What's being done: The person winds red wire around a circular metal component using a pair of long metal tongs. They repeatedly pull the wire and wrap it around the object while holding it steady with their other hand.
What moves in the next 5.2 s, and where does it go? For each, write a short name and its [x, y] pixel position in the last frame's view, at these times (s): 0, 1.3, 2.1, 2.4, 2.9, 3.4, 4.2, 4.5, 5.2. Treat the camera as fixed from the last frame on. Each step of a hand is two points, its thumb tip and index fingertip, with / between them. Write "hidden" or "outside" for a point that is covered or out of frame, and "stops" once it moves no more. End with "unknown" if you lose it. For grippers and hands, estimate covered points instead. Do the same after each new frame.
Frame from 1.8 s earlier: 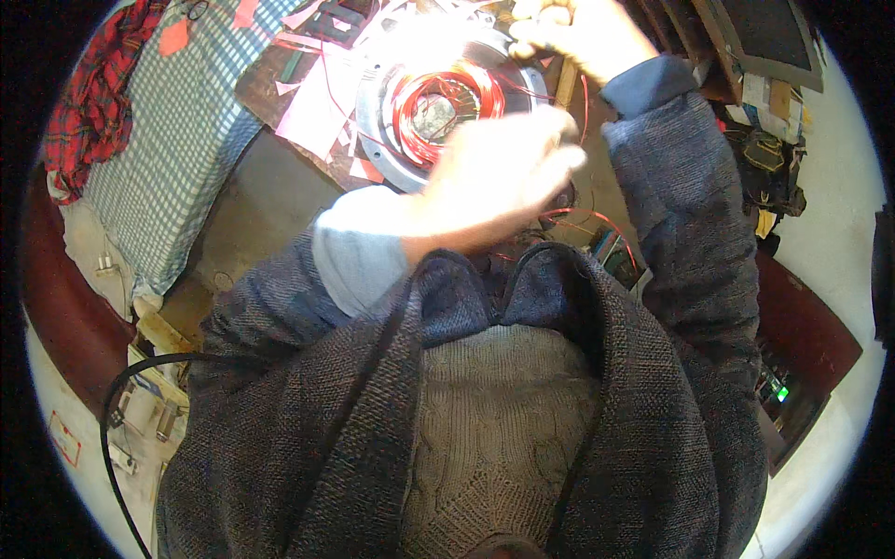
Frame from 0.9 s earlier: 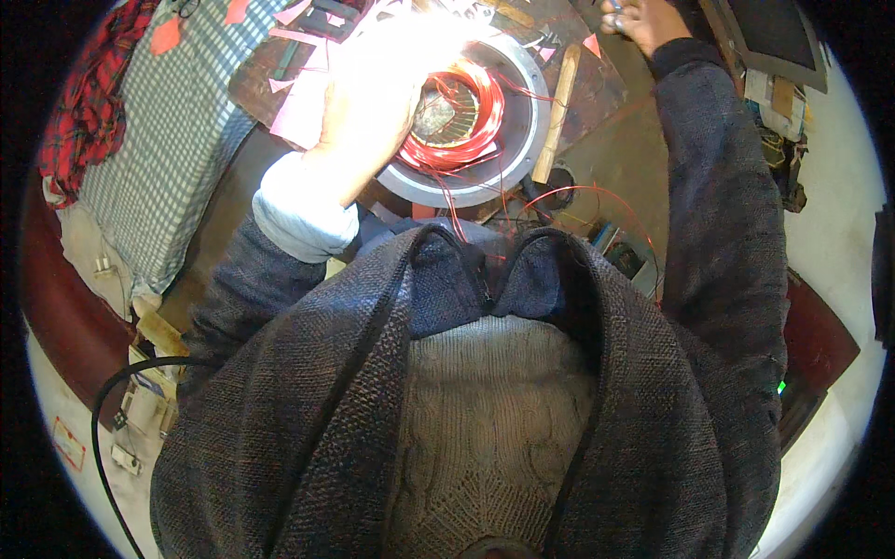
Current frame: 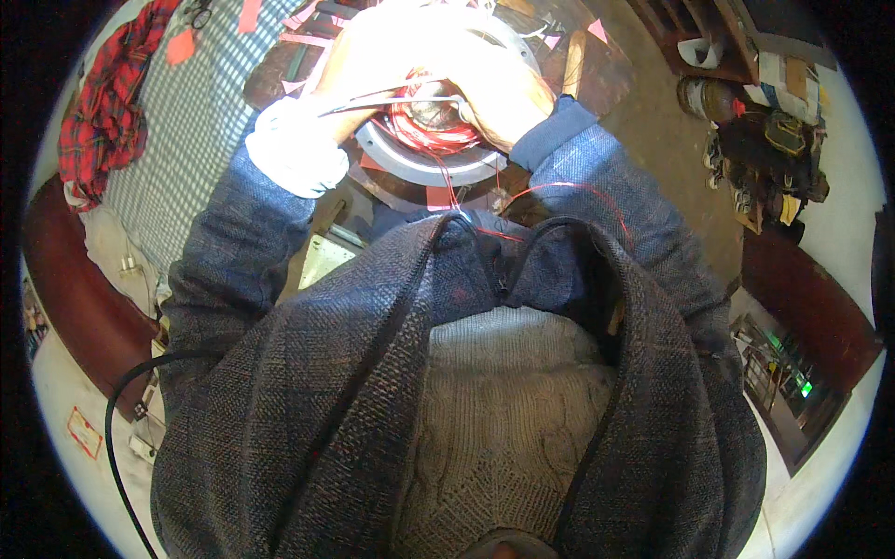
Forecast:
long metal scissor-like tongs: [399, 98] [508, 104] [531, 85] [530, 64] [526, 40] [455, 20] [636, 69] [669, 38] hidden
right hand: [459, 81]/[431, 53] [537, 163]/[526, 93] [565, 121]/[529, 69] [562, 95]/[525, 57] [552, 64]/[517, 40] [501, 33]/[491, 25] [675, 154]/[652, 129] [667, 74]/[638, 72] outside

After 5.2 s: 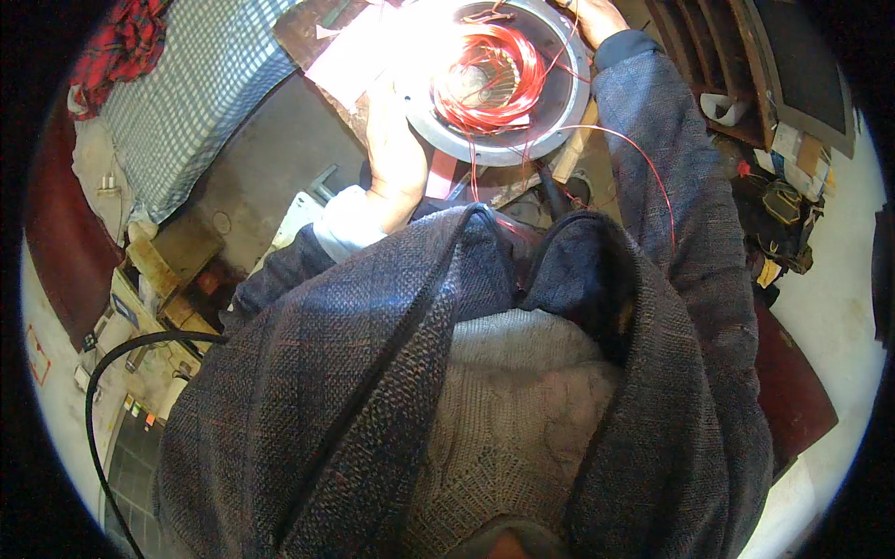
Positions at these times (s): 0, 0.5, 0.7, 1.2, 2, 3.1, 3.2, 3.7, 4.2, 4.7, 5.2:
round metal motor housing with red wire coil: [492, 78] [491, 77] [492, 74] [502, 85] [469, 73] [487, 72] stops
long metal scissor-like tongs: hidden hidden hidden hidden [473, 30] [631, 126] [581, 127] [534, 113] [531, 107] [543, 102] [553, 40]
left hand: [395, 96]/[405, 76] [415, 92]/[415, 65] [421, 98]/[412, 60] [434, 67]/[442, 47] [520, 23]/[558, 10] [541, 42]/[579, 33] [543, 43]/[578, 40] [516, 28]/[550, 18] [501, 21]/[544, 11] [509, 27]/[545, 17] [518, 18]/[551, 10]
right hand: outside outside outside [585, 12]/[568, 5] [505, 59]/[516, 25] [594, 181]/[626, 147] [575, 201]/[605, 144] [524, 167]/[551, 105] [532, 161]/[551, 100] [564, 152]/[565, 97] [570, 81]/[561, 32]

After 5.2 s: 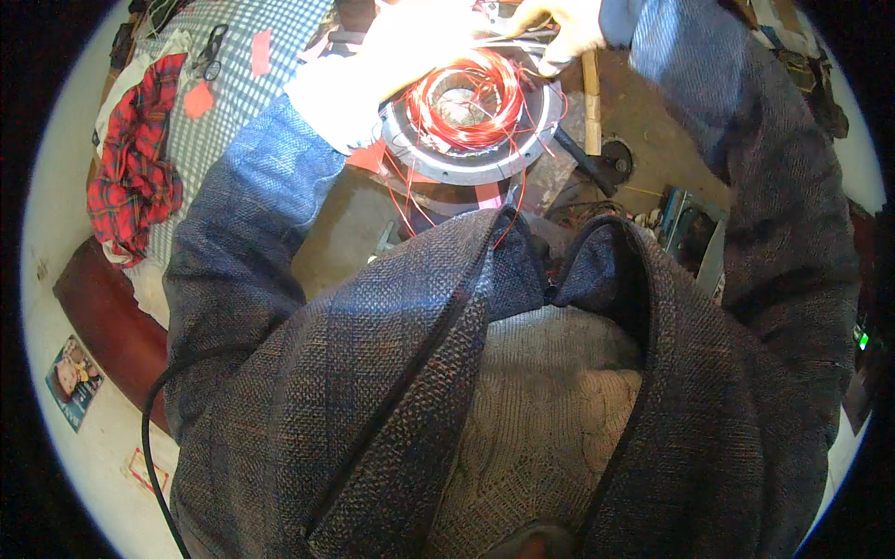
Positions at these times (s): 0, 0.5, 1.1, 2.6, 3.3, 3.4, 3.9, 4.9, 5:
long metal scissor-like tongs: [512, 42] [559, 41] [615, 70] [532, 56] [520, 51] [525, 44] [487, 21] [524, 17] [548, 12]
left hand: [471, 40]/[493, 15] [460, 32]/[469, 4] [399, 41]/[385, 9] [488, 135]/[468, 105] [428, 46]/[442, 22] [426, 53]/[432, 29] [429, 52]/[452, 21] [408, 53]/[405, 29] [407, 55]/[405, 33]
right hand: [546, 73]/[514, 29] [622, 72]/[571, 37] [673, 144]/[650, 102] [605, 80]/[548, 40] [581, 69]/[523, 31] [585, 65]/[526, 30] [547, 26]/[499, 9] [602, 18]/[559, 4] [634, 22]/[583, 7]

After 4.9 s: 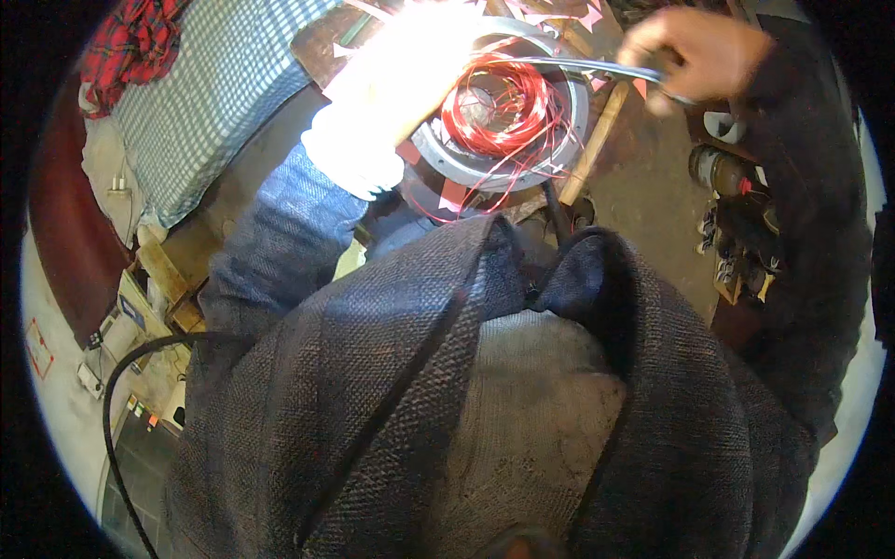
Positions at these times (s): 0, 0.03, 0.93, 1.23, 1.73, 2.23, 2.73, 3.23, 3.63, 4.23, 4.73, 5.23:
round metal motor housing with red wire coil: [498, 105] [498, 105] [497, 114] [497, 114] [503, 104] [492, 102] [516, 112] stops
long metal scissor-like tongs: [593, 66] [615, 74] [725, 173] [639, 122] [649, 119] [658, 117] [664, 115] [609, 110] [570, 91] [576, 74] [533, 46] [655, 67]
left hand: [475, 37]/[485, 16] [472, 39]/[481, 18] [425, 98]/[422, 64] [416, 98]/[407, 60] [444, 125]/[441, 100] [439, 111]/[416, 62] [498, 31]/[505, 4] [494, 46]/[498, 19] [503, 79]/[524, 45] [493, 68]/[510, 48] [494, 59]/[512, 33] [515, 46]/[525, 27]
right hand: [659, 106]/[628, 73] [682, 124]/[646, 87] [701, 226]/[688, 205] [676, 178]/[688, 143] [544, 22]/[543, 13] [520, 19]/[510, 11] [616, 130]/[613, 114] [645, 178]/[656, 130] [622, 135]/[610, 84] [632, 105]/[607, 68] [578, 79]/[542, 37] [693, 121]/[678, 88]

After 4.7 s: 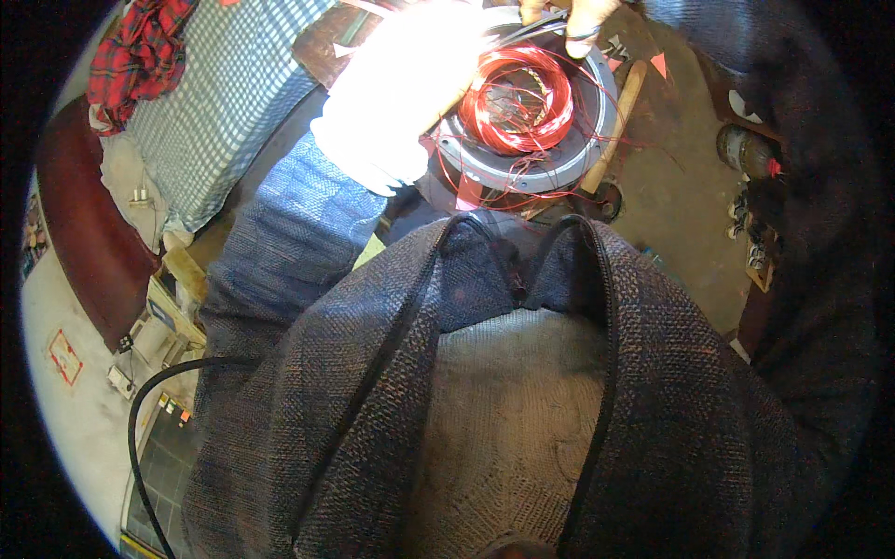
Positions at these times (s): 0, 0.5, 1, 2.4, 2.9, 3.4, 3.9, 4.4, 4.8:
long metal scissor-like tongs: [529, 29] [667, 43] [709, 230] [749, 99] [720, 320] [635, 286] [557, 258] [497, 239] [516, 227]
left hand: [485, 47]/[503, 17] [507, 31]/[516, 10] [492, 34]/[495, 19] [322, 120]/[322, 103] outside [541, 82]/[572, 61] [533, 5]/outside unknown
right hand: [579, 61]/[539, 18] [711, 102]/[693, 65] [681, 281]/[685, 228] [727, 126]/[793, 129] [685, 305]/[672, 305] [494, 306]/[505, 312] [498, 302]/[512, 302] [467, 241]/[480, 248] [488, 215]/[496, 223]

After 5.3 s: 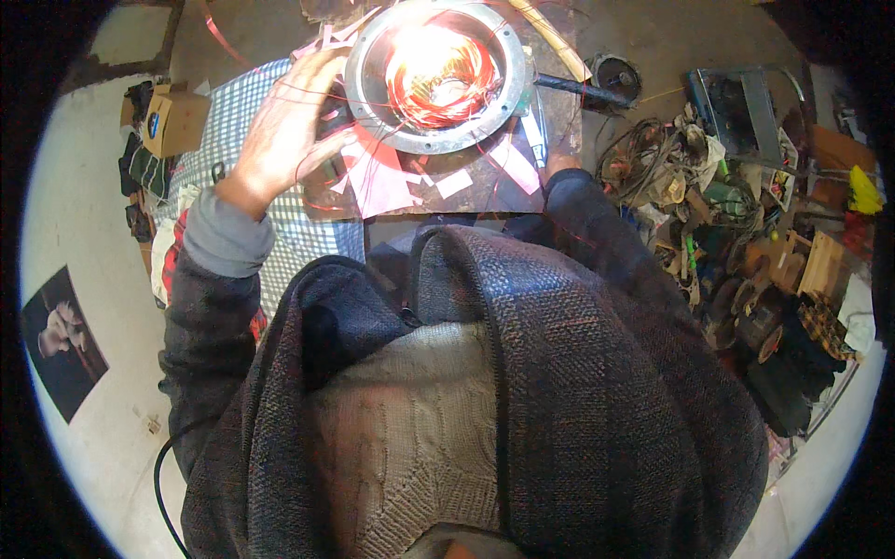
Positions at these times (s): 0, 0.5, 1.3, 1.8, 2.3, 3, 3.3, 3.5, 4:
left hand: [339, 123]/[338, 62] [459, 13]/outside unknown
right hand: [536, 171]/[554, 163] [636, 180]/[635, 174] outside unknown

